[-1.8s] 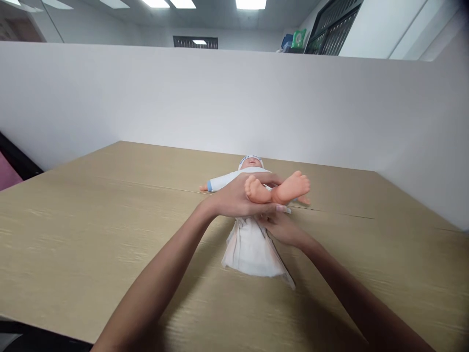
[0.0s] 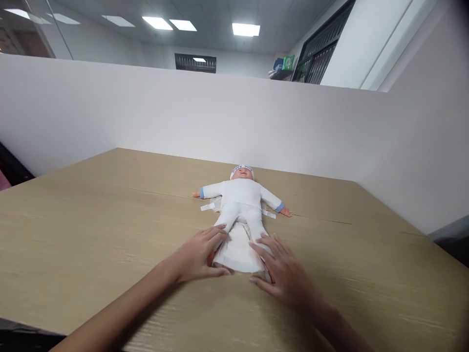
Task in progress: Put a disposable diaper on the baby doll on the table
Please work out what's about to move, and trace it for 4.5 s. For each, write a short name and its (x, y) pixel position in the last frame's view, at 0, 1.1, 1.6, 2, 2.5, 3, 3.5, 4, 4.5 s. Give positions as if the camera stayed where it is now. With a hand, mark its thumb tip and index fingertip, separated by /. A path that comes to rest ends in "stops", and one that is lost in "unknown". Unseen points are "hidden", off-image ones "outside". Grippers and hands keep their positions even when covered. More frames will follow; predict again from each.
white disposable diaper: (239, 242) (241, 214) (241, 227) (241, 230) (241, 232) (239, 231) (241, 230) (237, 232) (237, 231)
left hand: (228, 273)/(233, 244) (237, 191)/(236, 202) (221, 201)/(220, 200) (266, 223)/(262, 213) (264, 229)/(260, 212) (258, 227)/(257, 208) (245, 222)/(248, 202) (209, 223)/(203, 221) (210, 207)/(206, 217)
right hand: (256, 273)/(250, 245) (254, 199)/(250, 202) (272, 226)/(275, 231) (276, 235)/(284, 237) (278, 232)/(286, 243) (249, 211)/(254, 216) (255, 232)/(251, 211) (228, 213)/(230, 211) (227, 213)/(231, 208)

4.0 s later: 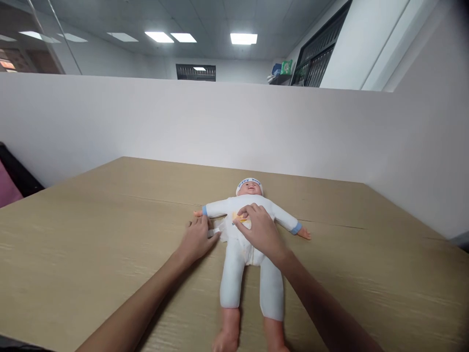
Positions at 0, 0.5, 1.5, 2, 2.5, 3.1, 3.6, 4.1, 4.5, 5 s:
left hand: (218, 231)/(211, 229) (219, 215)/(214, 225) (251, 213)/(243, 224) (241, 214)/(237, 215) (248, 242)/(245, 245) (253, 260)/(240, 261) (249, 258)/(243, 259) (245, 251)/(232, 240) (250, 251)/(243, 255) (243, 248)/(243, 247)
right hand: (238, 221)/(239, 218) (237, 221)/(241, 215) (242, 223)/(250, 225) (248, 216)/(254, 223) (256, 252)/(257, 251) (260, 265)/(265, 274) (257, 267)/(258, 262) (263, 254)/(272, 253) (262, 256)/(266, 266) (272, 255)/(269, 256)

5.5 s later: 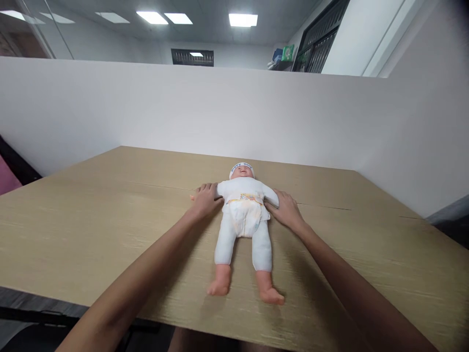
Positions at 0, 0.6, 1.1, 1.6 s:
baby doll in white outfit: (243, 202) outside outside outside
white disposable diaper: (244, 216) outside outside outside
left hand: (222, 198)/(219, 187) outside/(223, 324) outside unknown
right hand: (268, 202)/(272, 192) (303, 273)/(283, 249) unknown

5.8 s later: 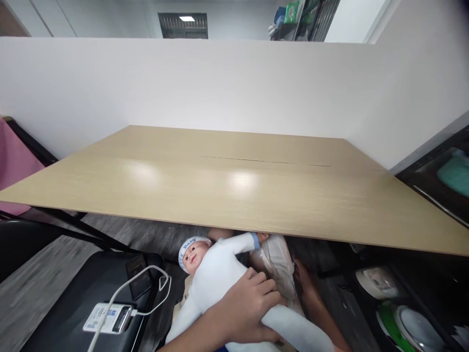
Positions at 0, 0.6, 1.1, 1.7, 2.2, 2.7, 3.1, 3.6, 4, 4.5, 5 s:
baby doll in white outfit: (233, 291) (234, 296) (232, 292) (231, 293) (231, 296) (231, 297) (229, 303) (268, 289) (259, 242) (253, 228) (249, 194)
white disposable diaper: hidden (277, 257) (273, 259) (277, 266) (276, 269) (281, 296) stops
left hand: (284, 338)/(277, 309) (286, 336)/(279, 307) (284, 337)/(277, 306) (287, 345)/(275, 308) (283, 333)/(275, 308) (280, 340)/(274, 315) outside/(284, 323) (205, 256)/(196, 226) (228, 216)/(225, 202) (223, 207)/(213, 201) (218, 182)/(211, 179)

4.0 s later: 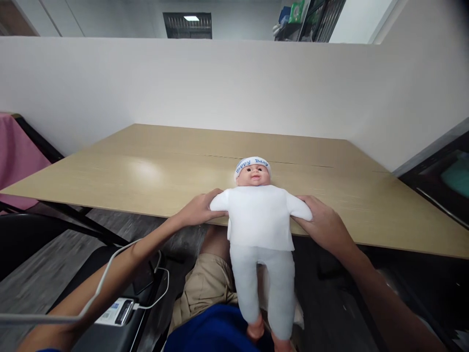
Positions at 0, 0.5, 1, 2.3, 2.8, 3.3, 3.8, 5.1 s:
baby doll in white outfit: (260, 240) (254, 226) (250, 193) (247, 157) stops
left hand: (230, 214)/(227, 200) (225, 205)/(215, 199) (220, 181)/(213, 178) (220, 153)/(217, 145) (209, 149)/(209, 150) (207, 149)/(209, 152) (207, 149)/(208, 153) (237, 291)/(242, 284)
right hand: (294, 212)/(293, 204) (286, 209)/(290, 207) (273, 184)/(279, 183) (271, 158)/(275, 152) (283, 162)/(285, 159) (284, 159)/(284, 160) (285, 159)/(285, 160) (268, 282)/(266, 277)

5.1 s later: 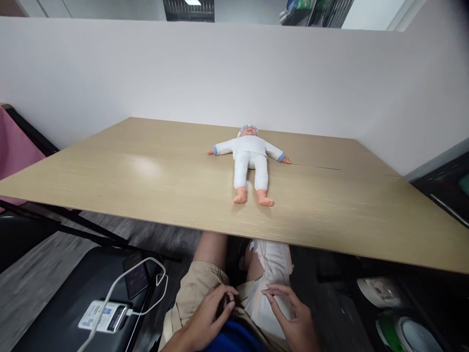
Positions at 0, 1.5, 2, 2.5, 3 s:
white disposable diaper: (270, 284) (281, 339) (256, 271) (250, 247) (251, 240)
left hand: (235, 306)/(241, 297) (285, 344)/(278, 297) (253, 273)/(250, 248) unknown
right hand: (269, 297)/(267, 291) (292, 320)/(282, 292) (263, 267)/(259, 252) (265, 245)/(281, 237) (238, 227)/(236, 206)

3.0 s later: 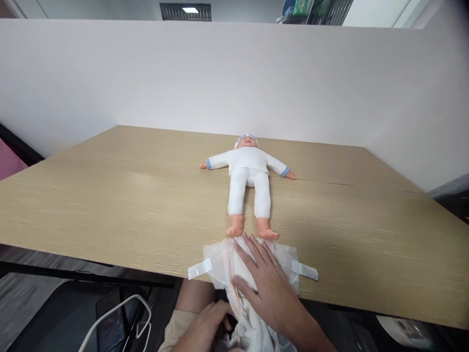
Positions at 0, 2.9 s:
white disposable diaper: (253, 298) (248, 200)
left hand: outside/(244, 326) (244, 202)/(255, 188)

